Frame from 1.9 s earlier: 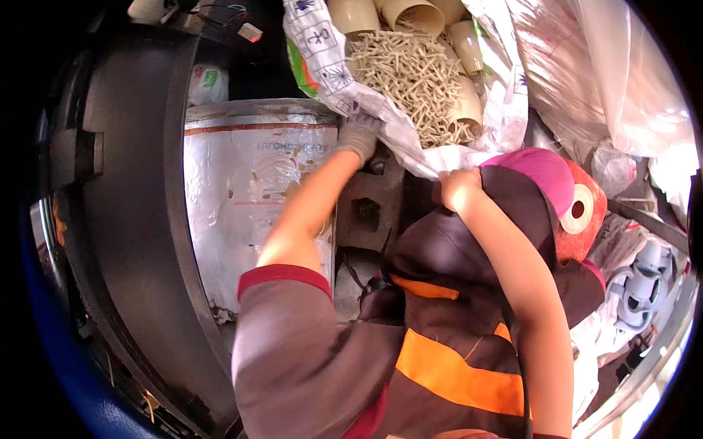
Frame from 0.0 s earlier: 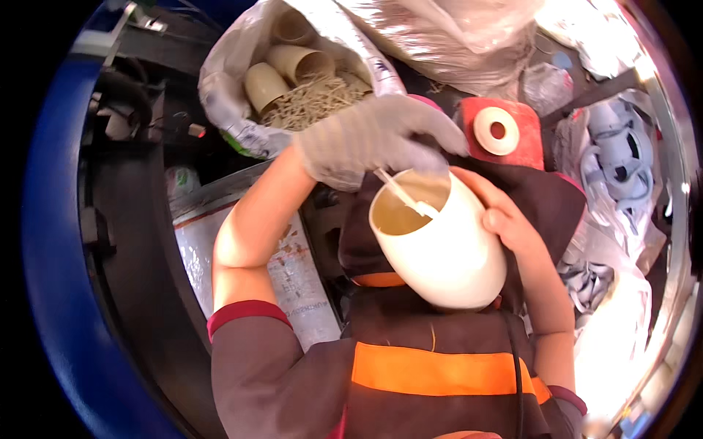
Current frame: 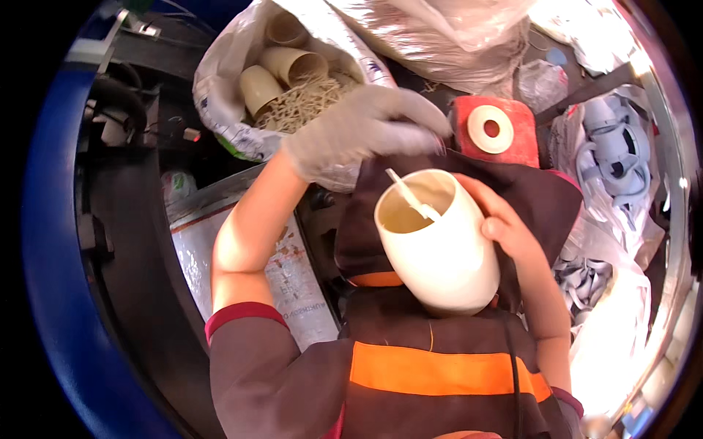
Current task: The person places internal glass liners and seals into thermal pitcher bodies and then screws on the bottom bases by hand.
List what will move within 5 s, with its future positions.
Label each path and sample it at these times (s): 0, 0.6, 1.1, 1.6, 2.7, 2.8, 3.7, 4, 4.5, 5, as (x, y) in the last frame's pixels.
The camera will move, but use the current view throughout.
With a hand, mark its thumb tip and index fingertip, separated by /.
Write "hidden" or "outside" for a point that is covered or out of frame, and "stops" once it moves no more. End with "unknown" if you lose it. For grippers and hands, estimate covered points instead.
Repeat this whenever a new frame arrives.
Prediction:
cream plastic pitcher body: (438, 241) (469, 253) (476, 238) (476, 239) (469, 248) (470, 249) (467, 255) (463, 260) (472, 263) (551, 155)
blue-grey pitcher top with handle: hidden hidden hidden hidden (519, 182) (517, 181) (506, 191) (500, 195) (512, 208) (618, 143)
cream plastic ring cap: (491, 128) (491, 128) (491, 128) (491, 128) (491, 128) (491, 128) (491, 128) (491, 128) (491, 128) (474, 76)
left hand: (427, 145)/(440, 133) (331, 70)/(336, 68) (489, 165)/(494, 186) (490, 180)/(498, 189) (476, 136)/(509, 172) (478, 140)/(507, 174) (495, 175)/(508, 182) (490, 189)/(498, 183) (497, 150)/(510, 165) (491, 91)/(473, 66)
right hand: (489, 225)/(453, 178) (514, 246)/(518, 230) (611, 240)/(607, 234) (527, 247)/(527, 246) (565, 195)/(550, 186) (563, 193)/(550, 187) (540, 202)/(534, 195) (531, 205)/(528, 199) (551, 219)/(550, 249) (634, 191)/(616, 201)

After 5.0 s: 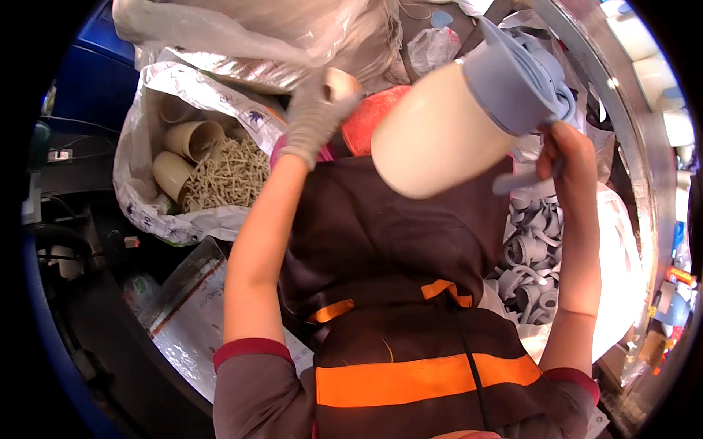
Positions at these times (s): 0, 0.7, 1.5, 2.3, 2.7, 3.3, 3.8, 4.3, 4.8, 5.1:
cream plastic pitcher body: (442, 132) (395, 146) (393, 147) (388, 146) (419, 142) (417, 179) (293, 194) (275, 121) (299, 140) (313, 151)
blue-grey pitcher top with handle: (514, 81) (412, 114) (389, 109) (386, 102) (443, 64) (393, 108) (206, 189) (199, 168) (221, 164) (231, 159)
cream plastic ring cap: (341, 87) (414, 74) (442, 55) (439, 5) (321, 31) (346, 94) (360, 132) stops
round grey threaded base: hidden hidden hidden hidden hidden hidden hidden outside (349, 98) (385, 122)
round grey threaded base: hidden hidden hidden hidden hidden hidden hidden outside (296, 14) (296, 14)
left hand: (362, 93)/(337, 76) (415, 102)/(426, 42) (439, 86)/(450, 24) (450, 49)/outside (340, 25)/(322, 15) (383, 130)/(379, 65) (199, 186)/(214, 166) (204, 170)/(224, 147) (226, 172)/(241, 161) (232, 170)/(245, 153)
right hand: (553, 125)/(537, 144) (432, 157)/(446, 146) (426, 158)/(443, 150) (431, 159)/(441, 148) (485, 144)/(479, 140) (419, 199)/(436, 163) outside outside (369, 119)/(364, 62) (404, 152)/(391, 87)

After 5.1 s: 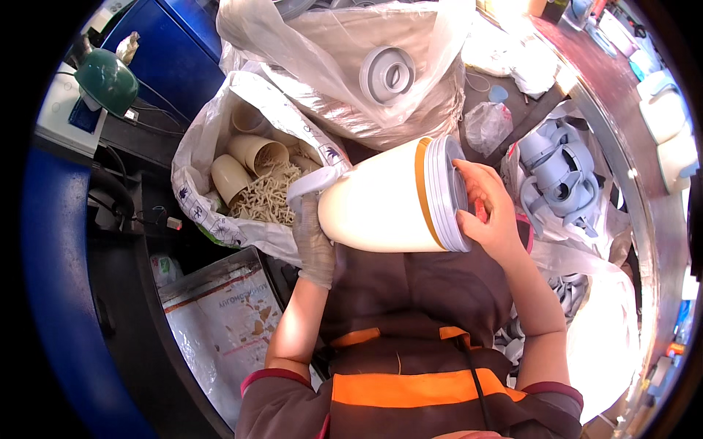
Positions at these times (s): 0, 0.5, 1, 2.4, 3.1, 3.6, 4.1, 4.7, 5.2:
cream plastic pitcher body: (380, 201) (384, 223) (381, 219) (654, 150) hidden hidden hidden hidden hidden
round grey threaded base: (448, 193) (448, 222) (446, 221) hidden hidden hidden hidden hidden hidden
cream plastic pitcher body: hidden hidden hidden (257, 293) (248, 293) (238, 268) (356, 237) (403, 307) (397, 312)
thin cream plastic sprue: hidden hidden hidden hidden hidden (234, 277) (283, 274) (407, 260) (398, 247)
left hand: (309, 197)/(321, 185) (319, 198)/(329, 195) (298, 197)/(305, 188) (357, 197)/(359, 181) (271, 291)/(257, 283) (216, 269)/(213, 258) (281, 211)/(287, 200) (402, 278)/(408, 264) (419, 296)/(410, 280)
right hand: (457, 220)/(458, 166) (457, 252)/(455, 197) (459, 233)/(455, 188) unknown

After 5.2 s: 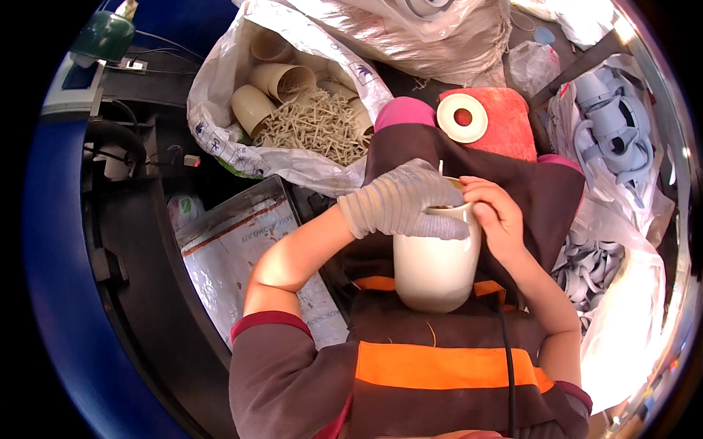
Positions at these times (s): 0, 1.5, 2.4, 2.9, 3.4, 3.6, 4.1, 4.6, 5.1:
cream plastic pitcher body: (436, 250) (469, 227) (476, 242) (477, 244) (468, 241) (466, 242) (461, 252) (458, 257) (475, 250)
blue-grey pitcher top with handle: hidden hidden (566, 232) (544, 179) (505, 168) (500, 169) (491, 185) (483, 188) (521, 193)
left hand: (463, 234)/(453, 214) (460, 149)/(478, 161) (477, 180)/(492, 178) (481, 175)/(501, 176) (454, 128)/(493, 156) (445, 127)/(491, 154) (483, 188)/(496, 177) (477, 198)/(486, 173) (490, 129)/(474, 98)
right hand: (474, 207)/(468, 198) (583, 219)/(581, 213) (572, 247)/(578, 245) (571, 217)/(585, 192) (552, 182)/(540, 172) (540, 181)/(532, 172) (527, 192)/(525, 180) (521, 199)/(517, 192) (562, 207)/(559, 232)

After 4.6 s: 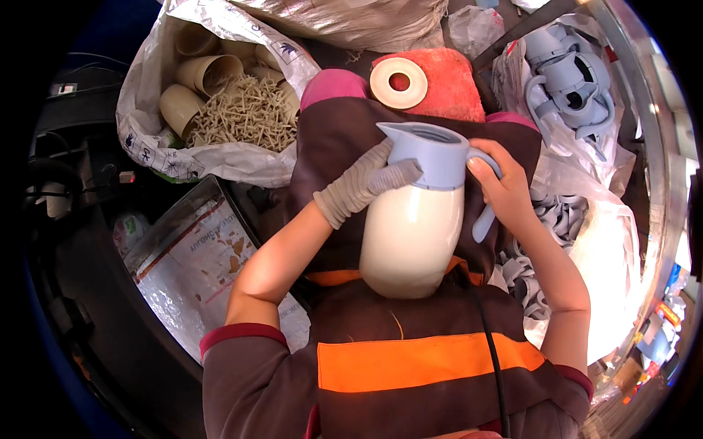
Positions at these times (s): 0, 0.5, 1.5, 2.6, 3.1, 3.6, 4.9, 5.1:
cream plastic ring cap: (399, 82) (410, 79) outside (544, 19) outside (392, 78) stops
round grey threaded base: outside outside outside outside outside outside outside (391, 33)
cream plastic pitcher body: (411, 235) (430, 225) (469, 82) (433, 104) (439, 101) (458, 112) (316, 87) (323, 91)
blue-grey pitcher top with handle: (429, 155) (473, 155) (538, 54) (447, 71) (454, 45) (507, 47) (230, 103) (241, 99)
left hand: (423, 167)/(431, 138) (431, 91)/(410, 61) outside (544, 31)/outside outside (378, 12)/(386, 13) (213, 119)/(242, 103) (225, 110)/(253, 98)
right hand: (474, 162)/(468, 154) (522, 166)/(521, 193) (574, 100)/(545, 97) (477, 115)/(492, 105) (504, 106)/(506, 104) (541, 83)/(533, 85) outside (412, 45)/outside

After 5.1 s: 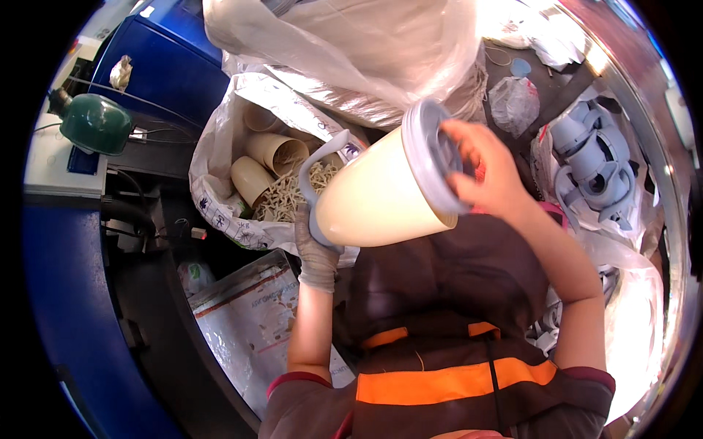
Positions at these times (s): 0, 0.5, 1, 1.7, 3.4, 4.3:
round grey threaded base: (436, 156) (475, 214) (502, 204) (500, 217) hidden hidden
cream plastic pitcher body: (382, 195) (396, 212) (410, 210) (424, 218) hidden hidden
blue-grey pitcher top with handle: (313, 198) (339, 195) (327, 195) (328, 207) hidden hidden
cream plastic pitcher body: hidden hidden hidden (220, 354) (297, 294) (437, 301)
left hand: (300, 207)/(323, 196) (326, 201)/(352, 194) (319, 199)/(345, 189) (319, 220)/(329, 194) (285, 307)/(283, 314) (422, 268)/(428, 250)
right hand: (452, 171)/(449, 122) (485, 245)/(489, 190) (499, 246)/(513, 181) (485, 224)/(472, 207) (622, 132)/(623, 113) (439, 308)/(452, 252)

